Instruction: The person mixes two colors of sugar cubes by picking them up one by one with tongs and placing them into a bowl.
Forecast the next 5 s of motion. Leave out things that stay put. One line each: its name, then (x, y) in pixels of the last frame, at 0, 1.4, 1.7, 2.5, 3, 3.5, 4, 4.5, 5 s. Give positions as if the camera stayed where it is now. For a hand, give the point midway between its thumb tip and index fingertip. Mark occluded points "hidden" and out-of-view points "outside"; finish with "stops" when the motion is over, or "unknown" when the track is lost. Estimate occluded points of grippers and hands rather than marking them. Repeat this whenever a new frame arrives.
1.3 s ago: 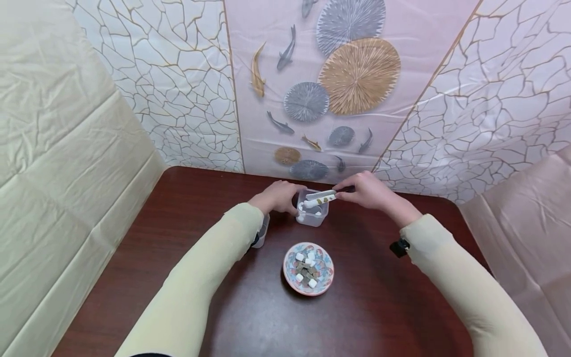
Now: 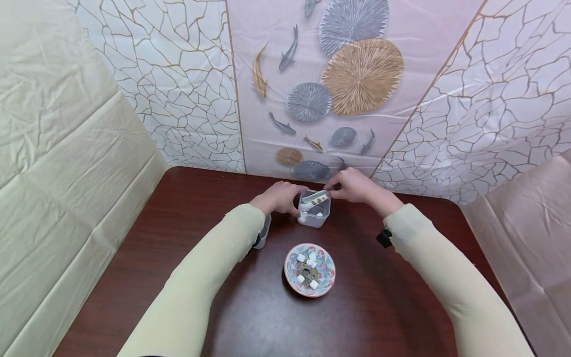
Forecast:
white tongs with black handle: (317, 199) (335, 206) (336, 224) (334, 236) (336, 204) (330, 203) (325, 203) (320, 199) (322, 205)
right hand: (331, 192) (357, 202) (358, 219) (353, 230) (353, 198) (344, 197) (342, 198) (338, 195) (342, 200)

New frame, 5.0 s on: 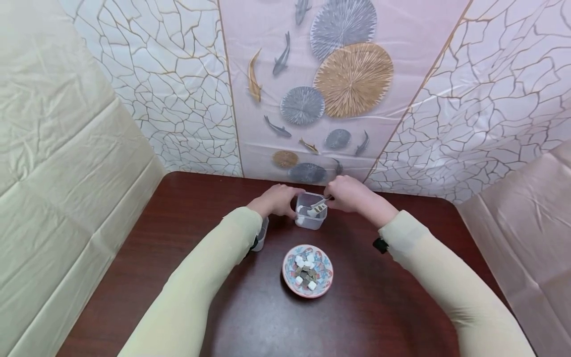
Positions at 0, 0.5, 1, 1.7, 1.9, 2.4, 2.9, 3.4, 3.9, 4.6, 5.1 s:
white tongs with black handle: (319, 206) (322, 203) (317, 207) (315, 204) (315, 204) (316, 205) (319, 203) (330, 206) (335, 229) (334, 258) (331, 258)
right hand: (337, 201) (339, 198) (335, 201) (330, 198) (329, 199) (330, 200) (334, 198) (350, 203) (358, 224) (355, 250) (351, 249)

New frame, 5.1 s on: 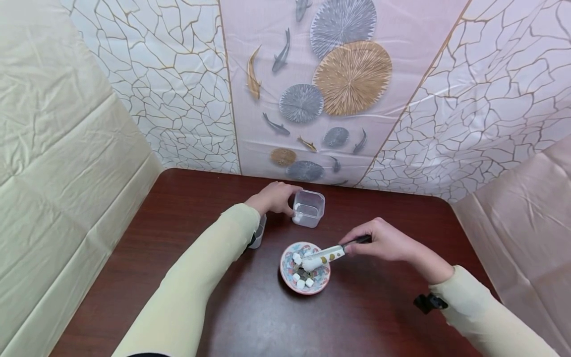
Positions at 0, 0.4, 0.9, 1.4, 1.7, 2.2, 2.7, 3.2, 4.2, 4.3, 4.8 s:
white tongs with black handle: (328, 255) (327, 216) (322, 201) (317, 205) (313, 205) (314, 201) (325, 199) (333, 216) (335, 244) (335, 236) (328, 202)
right hand: (348, 246) (349, 213) (339, 198) (331, 200) (329, 199) (329, 196) (344, 195) (356, 212) (355, 236) (355, 229) (347, 199)

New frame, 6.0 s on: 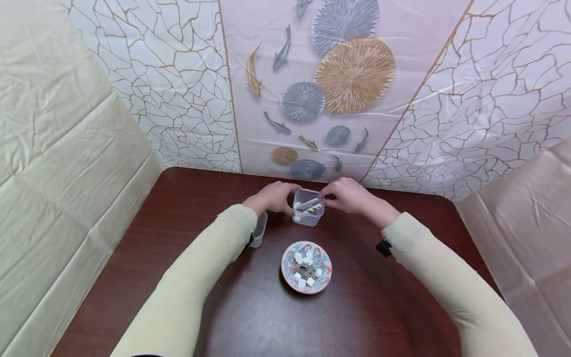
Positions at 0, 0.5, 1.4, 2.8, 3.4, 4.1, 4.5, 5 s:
white tongs with black handle: (312, 205) (311, 204) (310, 204) (333, 223) (329, 246) (331, 232) (330, 207) (323, 201)
right hand: (326, 200) (325, 198) (322, 199) (357, 219) (350, 241) (353, 227) (351, 203) (339, 195)

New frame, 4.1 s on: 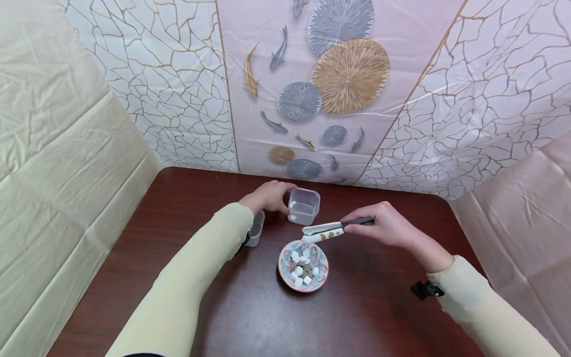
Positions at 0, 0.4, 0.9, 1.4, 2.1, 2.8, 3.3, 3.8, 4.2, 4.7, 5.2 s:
white tongs with black handle: (327, 231) (326, 206) (320, 200) (309, 206) (306, 203) (305, 203) (313, 199) (330, 218) (330, 243) (330, 251) (332, 234)
right hand: (350, 226) (347, 202) (336, 194) (324, 202) (318, 198) (319, 199) (332, 195) (352, 213) (352, 234) (350, 242) (355, 228)

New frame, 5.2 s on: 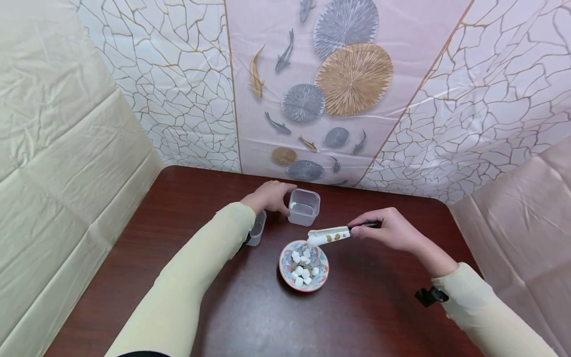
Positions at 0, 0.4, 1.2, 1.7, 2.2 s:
white tongs with black handle: (334, 234) (341, 221) (353, 219) (347, 222) (346, 225)
left hand: (299, 199) (296, 194) (261, 185) (229, 199) (219, 215)
right hand: (356, 229) (364, 219) (374, 219) (367, 222) (365, 226)

